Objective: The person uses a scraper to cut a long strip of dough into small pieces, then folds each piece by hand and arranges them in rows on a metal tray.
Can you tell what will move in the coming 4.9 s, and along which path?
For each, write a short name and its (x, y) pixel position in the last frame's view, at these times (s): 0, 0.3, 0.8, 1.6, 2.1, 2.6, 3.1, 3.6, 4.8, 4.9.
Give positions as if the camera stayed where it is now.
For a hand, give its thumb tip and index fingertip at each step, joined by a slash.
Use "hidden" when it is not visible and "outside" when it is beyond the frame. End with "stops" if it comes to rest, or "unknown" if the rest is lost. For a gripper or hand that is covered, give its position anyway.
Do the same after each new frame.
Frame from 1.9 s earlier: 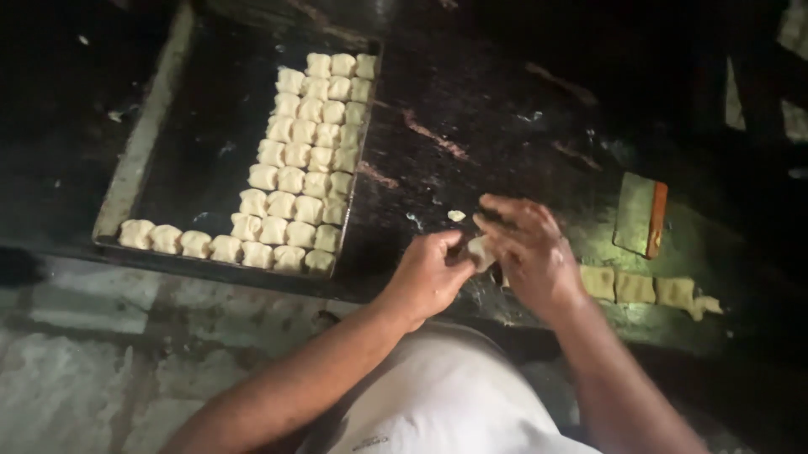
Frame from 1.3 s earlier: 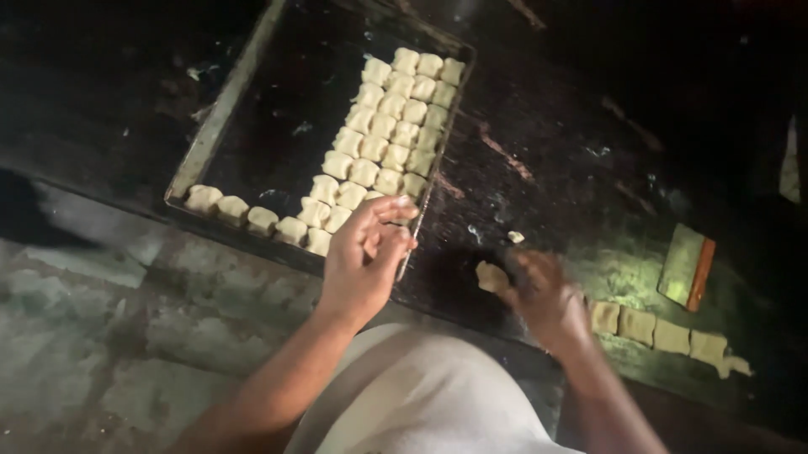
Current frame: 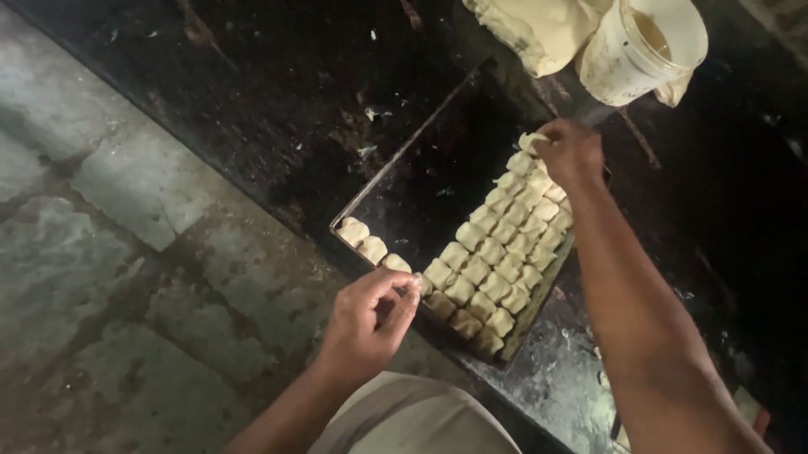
pale dough piece: hidden hidden (637, 435) (580, 385) (581, 368) (577, 345) (618, 391) (632, 392) (615, 351) (605, 333)
left hand: (417, 296)/(417, 286) (424, 298)/(422, 290) (502, 331)/(503, 317) (593, 392)/(591, 380) (590, 375)/(586, 362) (585, 352)/(578, 345) (652, 425)/(645, 408) (657, 406)/(659, 396) (625, 356)/(625, 337) (614, 342)/(615, 321)
right hand: (533, 143)/(542, 133) (550, 142)/(558, 127) (709, 358)/(701, 344) outside outside/(653, 450) (577, 413)/(578, 401) (633, 390)/(638, 380) (631, 425)/(644, 419) (580, 442)/(576, 430) outside/(585, 435)

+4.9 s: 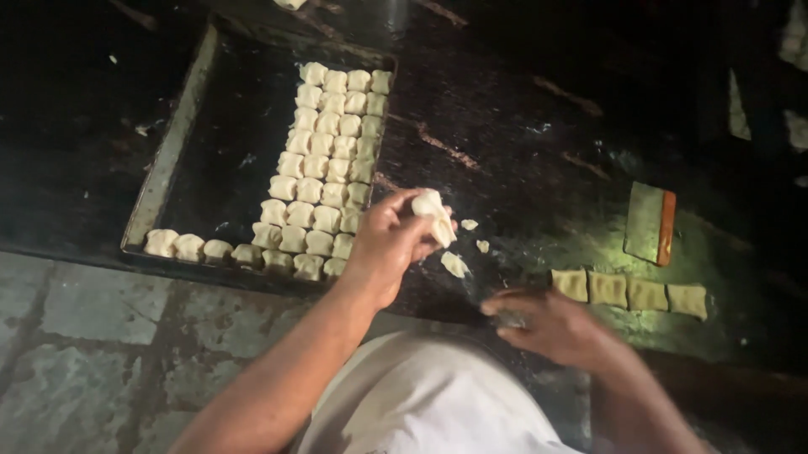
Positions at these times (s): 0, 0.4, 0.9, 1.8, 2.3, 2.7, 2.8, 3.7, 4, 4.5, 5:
pale dough piece: (433, 216) (457, 236) (453, 258) (422, 231) (230, 244) (261, 241) (258, 242) (236, 240) stops
pale dough piece: (569, 285) (569, 285) (569, 285) (569, 285) (569, 285) (569, 285) (569, 285) (456, 300) (419, 258) (442, 267) (457, 272)
left hand: (437, 220)/(439, 200) (457, 239)/(460, 225) (452, 256)/(441, 218) (205, 240)/(193, 220) (226, 239)/(226, 219) (255, 242)/(266, 236) (248, 240)/(264, 235) (456, 290)/(460, 288) (412, 255)/(420, 241) (448, 290)/(450, 279) (452, 264)/(462, 260)
right hand: (505, 326)/(492, 311) (473, 281)/(483, 247) (466, 259)/(459, 240) (430, 224)/(428, 220) (322, 225)/(308, 211) (477, 206)/(474, 197) (532, 220)/(531, 209) (494, 254)/(484, 240) (478, 272)/(468, 254) (455, 264)/(460, 251) (465, 296)/(470, 287)

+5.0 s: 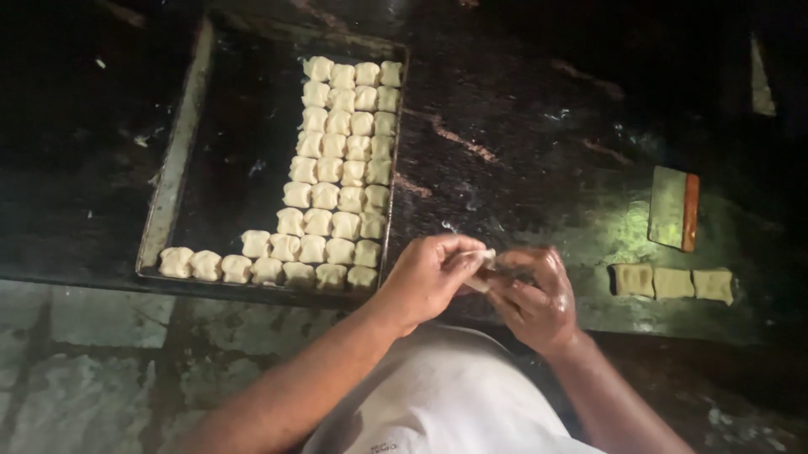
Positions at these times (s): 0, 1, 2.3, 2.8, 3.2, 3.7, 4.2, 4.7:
pale dough piece: (480, 266) (507, 251) (343, 227) (232, 230) (251, 227) (253, 218) stops
pale dough piece: (634, 280) (634, 280) (634, 280) (634, 280) (634, 280) (618, 287) (538, 288) (535, 276)
left hand: (475, 259)/(484, 253) (508, 264)/(513, 251) (203, 253)/(188, 235) (243, 230)/(239, 210) (251, 221)/(259, 214) (283, 208)/(259, 163) (536, 296)/(538, 293) (525, 284)/(516, 279)
right hand: (488, 289)/(493, 280) (523, 282)/(527, 272) (373, 221)/(370, 198) (351, 224)/(348, 214) (544, 225)/(543, 219) (647, 282)/(647, 264) (544, 289)/(541, 275) (529, 271)/(526, 257)

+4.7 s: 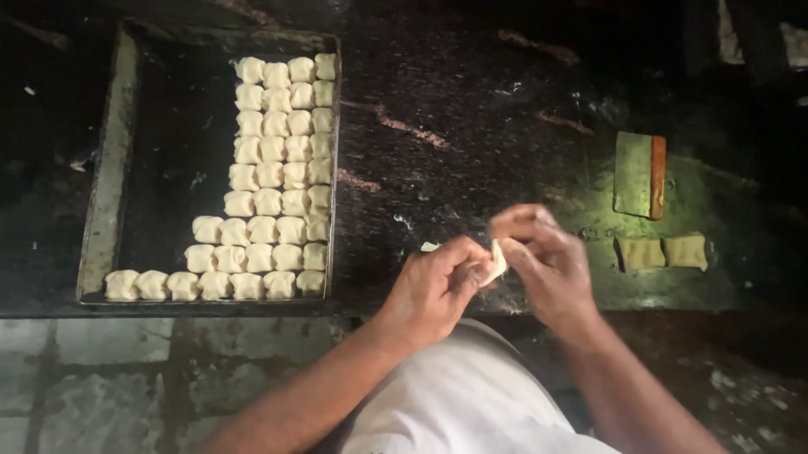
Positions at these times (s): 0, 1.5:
pale dough piece: (494, 261) (452, 245)
left hand: (490, 269)/(482, 264) (459, 251)/(461, 229)
right hand: (497, 255)/(494, 241) (484, 267)/(476, 257)

